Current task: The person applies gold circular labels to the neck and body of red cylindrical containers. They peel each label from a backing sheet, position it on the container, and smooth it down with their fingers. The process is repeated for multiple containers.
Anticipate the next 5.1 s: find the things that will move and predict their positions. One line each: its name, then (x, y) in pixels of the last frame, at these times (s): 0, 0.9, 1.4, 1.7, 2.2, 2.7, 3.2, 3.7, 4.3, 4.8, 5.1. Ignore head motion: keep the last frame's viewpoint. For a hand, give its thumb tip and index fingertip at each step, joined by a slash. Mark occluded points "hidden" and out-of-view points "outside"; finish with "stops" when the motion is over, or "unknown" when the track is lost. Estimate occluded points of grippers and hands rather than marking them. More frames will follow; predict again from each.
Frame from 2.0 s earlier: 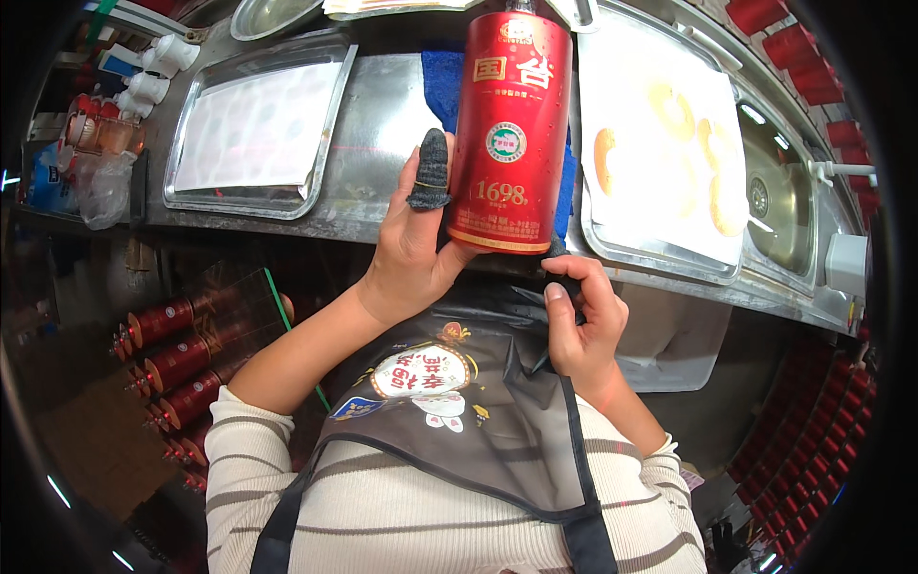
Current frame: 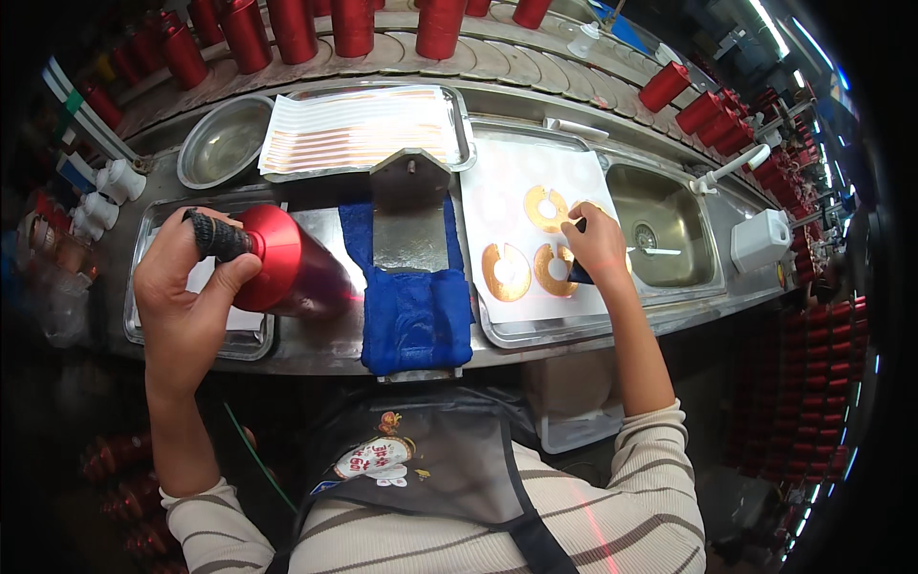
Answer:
red cylindrical bottle: (287, 268) (270, 266) (261, 260) (255, 270) (255, 270) (255, 270) (255, 270) (270, 266) (272, 265) (265, 271) (263, 267)
gold ring-shaped label: (545, 208) (542, 159) (529, 202) (428, 311) (376, 302) (372, 275) (325, 268) (321, 256) (308, 258) (316, 263) (315, 265)
dark blue flat squeegee: (579, 271) (582, 177) (577, 240) (503, 380) (485, 362) (458, 332) (427, 284) (358, 200) (348, 199) (354, 205) (362, 209)
left hand: (250, 259)/(231, 241) (274, 274)/(257, 214) (250, 265)/(229, 214) (331, 371)/(378, 361) (215, 325)/(262, 306) (298, 368)/(260, 299) (277, 299)/(254, 263) (264, 277)/(252, 214) (265, 280)/(263, 216) (277, 298)/(268, 219) (279, 299)/(268, 220)
right hand: (559, 227)/(569, 218) (551, 152)/(559, 154) (543, 187)/(534, 182) (444, 313)/(430, 242) (393, 298)/(369, 223) (372, 268)/(346, 210) (356, 233)/(317, 172) (337, 231)/(337, 155) (325, 261)/(334, 157) (324, 280)/(341, 158) (330, 278)/(348, 165)

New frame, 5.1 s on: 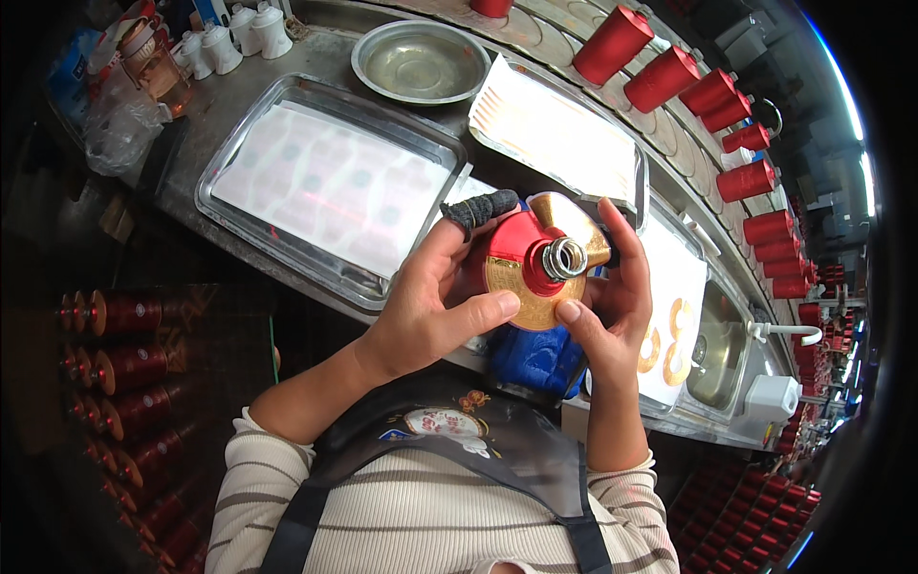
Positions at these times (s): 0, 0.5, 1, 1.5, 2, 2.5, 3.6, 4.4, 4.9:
red cylindrical bottle: (528, 268) (530, 270) (535, 272) (536, 271) (538, 273) (531, 280) (537, 283) (540, 298) (539, 284)
gold ring-shaped label: (548, 280) (548, 281) (541, 279) (542, 277) (542, 276) (537, 274) (536, 264) (525, 298) (523, 286)
dark blue flat squeegee: (608, 258) (607, 262) (601, 253) (600, 253) (600, 257) (579, 343) (569, 330) (579, 352) (573, 358)
left hand: (515, 299)/(510, 204) (515, 289)/(509, 204) (507, 288)/(498, 198) (508, 268)/(500, 196) (518, 342)/(503, 248) (501, 315)/(487, 261) (546, 263)/(544, 215) (522, 309)/(561, 243) (513, 315)/(528, 224)
right hand: (559, 300)/(601, 205) (562, 297)/(602, 205) (558, 299)/(594, 200) (558, 289)/(590, 198) (558, 288)/(591, 198) (556, 281)/(588, 191) (548, 258)/(573, 179) (556, 299)/(585, 225) (545, 303)/(580, 223)

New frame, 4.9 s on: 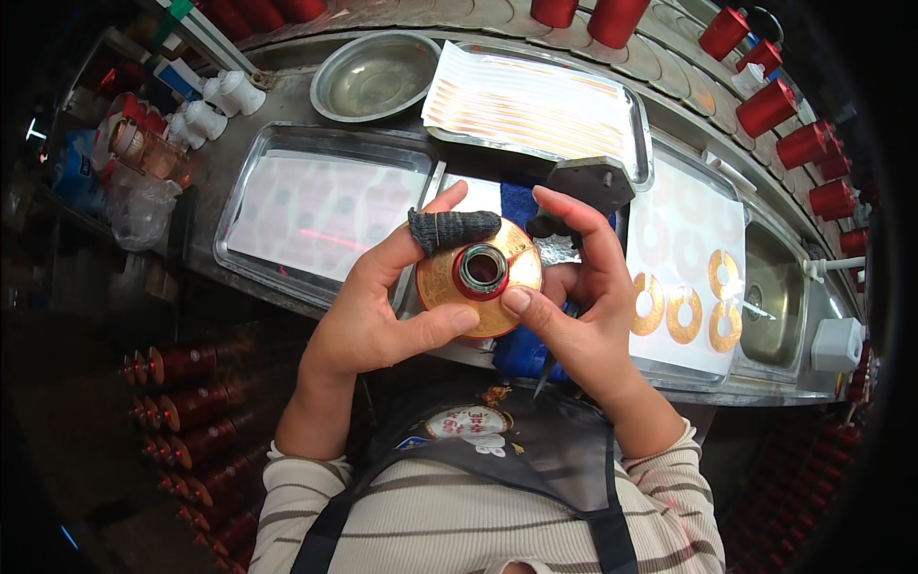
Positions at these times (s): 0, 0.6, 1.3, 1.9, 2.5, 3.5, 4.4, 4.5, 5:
dark blue flat squeegee: (552, 352) (565, 354) (562, 331) (563, 352) (553, 353) (586, 298) (570, 242) (583, 234) (567, 249)
left hand: (469, 316)/(476, 215) (453, 297)/(466, 224) (474, 319)/(476, 233) (472, 319)/(475, 235) (470, 319)/(471, 233) (476, 316)/(475, 230) (491, 329)/(479, 225) (491, 327)/(477, 222) (493, 319)/(476, 218)
right hand: (508, 296)/(536, 199) (512, 304)/(518, 231) (507, 259)/(510, 228) (509, 297)/(512, 242) (505, 280)/(509, 238) (568, 230)/(547, 215) (553, 222)/(558, 200) (564, 209)/(569, 190) (551, 213)/(552, 206)

